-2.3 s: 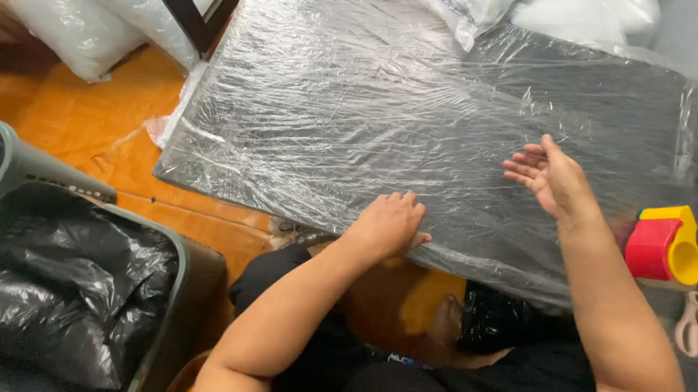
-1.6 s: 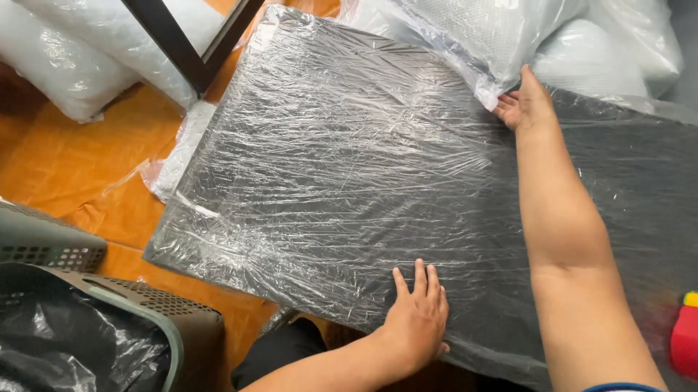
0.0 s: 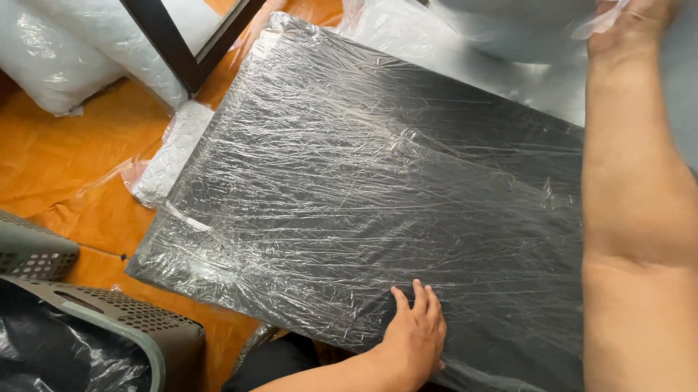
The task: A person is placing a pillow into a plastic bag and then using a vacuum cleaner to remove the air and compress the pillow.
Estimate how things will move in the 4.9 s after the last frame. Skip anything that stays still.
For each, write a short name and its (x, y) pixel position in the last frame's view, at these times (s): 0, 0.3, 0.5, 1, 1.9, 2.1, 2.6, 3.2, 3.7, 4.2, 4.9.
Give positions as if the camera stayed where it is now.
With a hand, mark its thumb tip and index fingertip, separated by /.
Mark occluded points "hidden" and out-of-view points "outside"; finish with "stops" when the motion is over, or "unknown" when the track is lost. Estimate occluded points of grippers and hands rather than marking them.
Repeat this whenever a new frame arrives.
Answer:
white pillow in clear plastic bag: hidden (545, 35) (584, 56) (554, 217) (547, 248) (552, 253) (551, 250) (549, 252) (539, 248) (536, 230) (540, 224)
feather duster with blue handle: hidden hidden outside outside outside outside outside outside (612, 163) (610, 130) (601, 140)
left hand: (441, 362)/(436, 311) (446, 361)/(440, 307) (449, 351)/(439, 301) outside/(466, 372) (367, 331)/(356, 330) (365, 327)/(359, 327) (364, 330)/(364, 330) (365, 328)/(363, 327) (366, 323)/(362, 324) (362, 315)/(359, 315) (359, 320)/(361, 312)

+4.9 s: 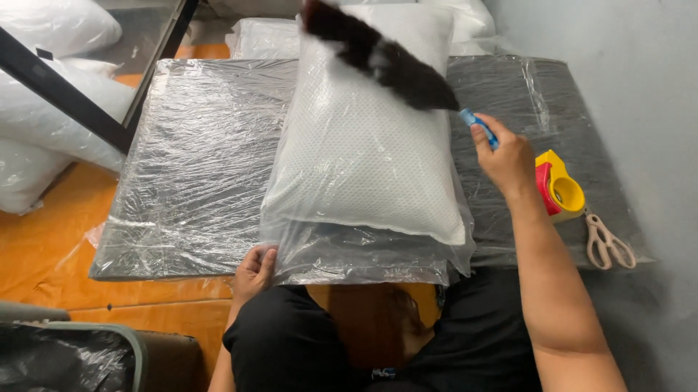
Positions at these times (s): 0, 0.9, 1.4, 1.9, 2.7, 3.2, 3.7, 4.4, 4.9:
white pillow in clear plastic bag: (369, 131) (373, 138) (374, 137) (369, 135) (400, 155) (256, 176) (273, 175) (283, 163) (287, 160)
feather duster with blue handle: (395, 68) (319, 138) (345, 110) (459, 65) (514, 36) (322, 84) (371, 87) (420, 88) (330, 95)
left hand: (274, 253)/(277, 250) (297, 229)/(280, 207) (333, 230)/(308, 175) (330, 215)/(295, 173) (332, 239)/(325, 240) (116, 176)/(188, 151) (105, 203)/(156, 185) (258, 198)/(203, 178) (252, 208)/(201, 189)
right hand: (472, 126)/(475, 117) (419, 169)/(417, 151) (433, 169)/(429, 150) (475, 138)/(469, 151) (458, 116)/(486, 110) (394, 157)/(389, 130) (429, 166)/(425, 140) (449, 149)/(452, 129) (400, 163)/(396, 142)

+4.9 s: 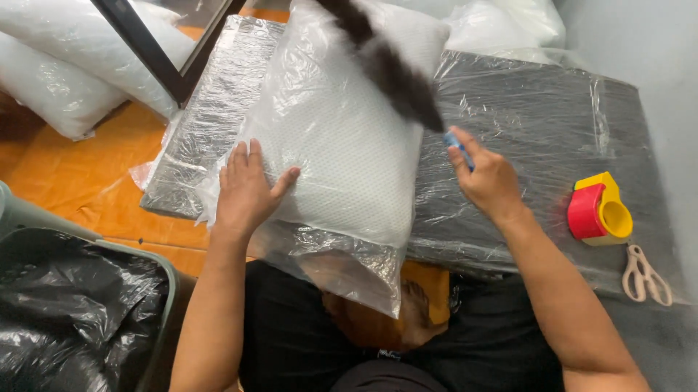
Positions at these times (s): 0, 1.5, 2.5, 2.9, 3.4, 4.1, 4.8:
white pillow in clear plastic bag: (338, 128) (383, 148) (385, 146) (380, 148) (381, 145) (376, 154) (373, 149)
feather duster with blue handle: (390, 71) (472, 57) (422, 170) (473, 149) (411, 188) (414, 124) (466, 20)
left hand: (299, 169)/(254, 146) (316, 185)/(278, 165) (307, 194)/(277, 174) (278, 175)/(272, 181) (257, 239)/(258, 223) (238, 210)/(216, 187) (369, 218)/(322, 158)
right hand: (448, 149)/(447, 128) (507, 105)/(522, 86) (513, 206)/(519, 206) (535, 220)/(547, 228) (495, 253)/(518, 257) (482, 213)/(492, 190) (503, 31)/(515, 25)

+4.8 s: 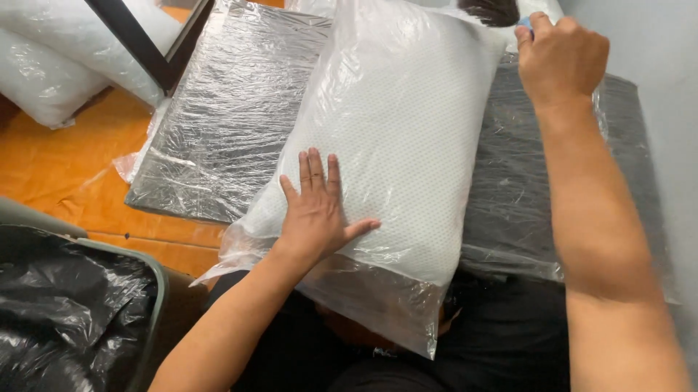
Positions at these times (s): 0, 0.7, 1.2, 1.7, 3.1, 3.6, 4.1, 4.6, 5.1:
white pillow in clear plastic bag: (384, 147) (381, 146) (397, 145) (402, 151) (324, 145) (319, 152) (313, 139) (315, 142) (319, 137)
feather duster with blue handle: (493, 11) (503, 58) (557, 117) (557, 117) (561, 97) (341, 139) (454, 98) (675, 110) (676, 144)
left hand: (379, 220)/(330, 156) (374, 218)/(329, 153) (321, 153)/(285, 143) (320, 153)/(308, 165) (227, 145)/(247, 133) (227, 177)/(233, 161) (196, 211)/(199, 196) (185, 211)/(197, 199) (234, 205)/(222, 195)
right hand: (528, 23)/(542, 18) (540, 125)/(550, 126) (506, 160)/(527, 151) (494, 136)/(469, 149) (557, 155)/(569, 142) (457, 170)/(447, 146) (481, 187)/(482, 160) (677, 193)/(680, 191) unknown

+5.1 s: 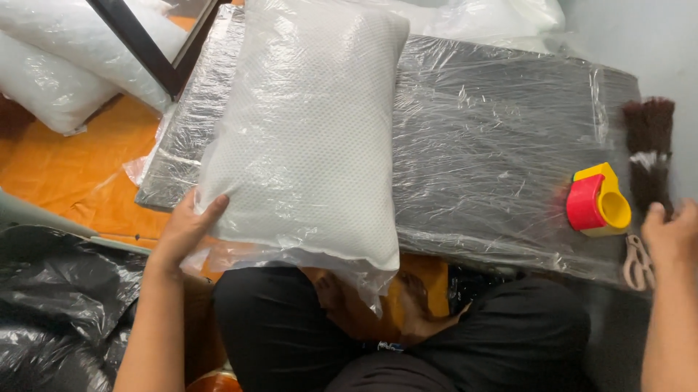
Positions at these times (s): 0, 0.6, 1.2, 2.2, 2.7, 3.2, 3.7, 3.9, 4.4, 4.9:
white pillow in clear plastic bag: (308, 133) (347, 107) (371, 107) (371, 121) (374, 132) (368, 119) (367, 125) (363, 126) (358, 125) (354, 124)
feather duster with blue handle: (653, 129) (645, 169) stops
gray vacuum hose nozzle: hidden hidden hidden hidden hidden hidden (472, 262) (457, 269) (467, 279) (479, 277)
left hand: (226, 199)/(217, 190) (290, 147)/(281, 142) (285, 151)/(278, 156) (196, 244)/(247, 229) (331, 244)/(334, 252) (371, 255)/(374, 257) (400, 255)/(403, 260) (407, 252)/(403, 252) (415, 249)/(409, 251) (418, 257)/(415, 260)

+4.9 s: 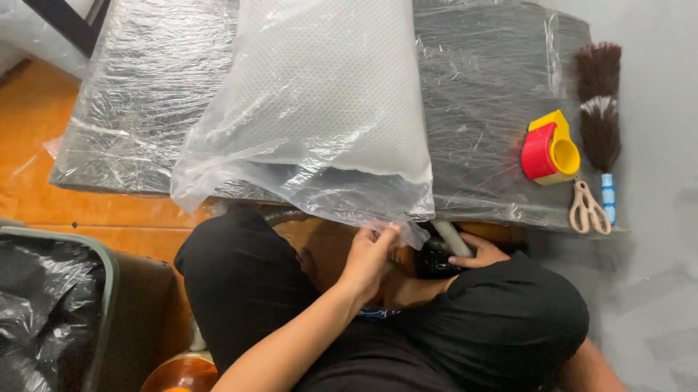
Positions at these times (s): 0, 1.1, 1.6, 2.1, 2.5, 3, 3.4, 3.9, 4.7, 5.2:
white pillow in clear plastic bag: (322, 87) (305, 107) (308, 106) stops
gray vacuum hose nozzle: (453, 241) (496, 222) (434, 240) (420, 233) (415, 231) (415, 228) (414, 226) (413, 231) (421, 225) (421, 227)
left hand: (397, 224)/(393, 227) (390, 215)/(392, 208) (391, 218)/(387, 219) (392, 219)/(387, 218) (393, 220)/(388, 219) (393, 226)/(386, 226) (391, 217)/(385, 222) (390, 218)/(384, 224) (395, 230)/(389, 222) (398, 218)/(397, 206)
right hand: (443, 260)/(451, 232) (508, 238)/(482, 214) (441, 247)/(438, 235) (427, 241)/(426, 233) (419, 242)/(423, 230) (416, 238)/(420, 208) (415, 236)/(420, 204) (413, 243)/(427, 203) (426, 230)/(427, 203) (424, 233)/(423, 211)

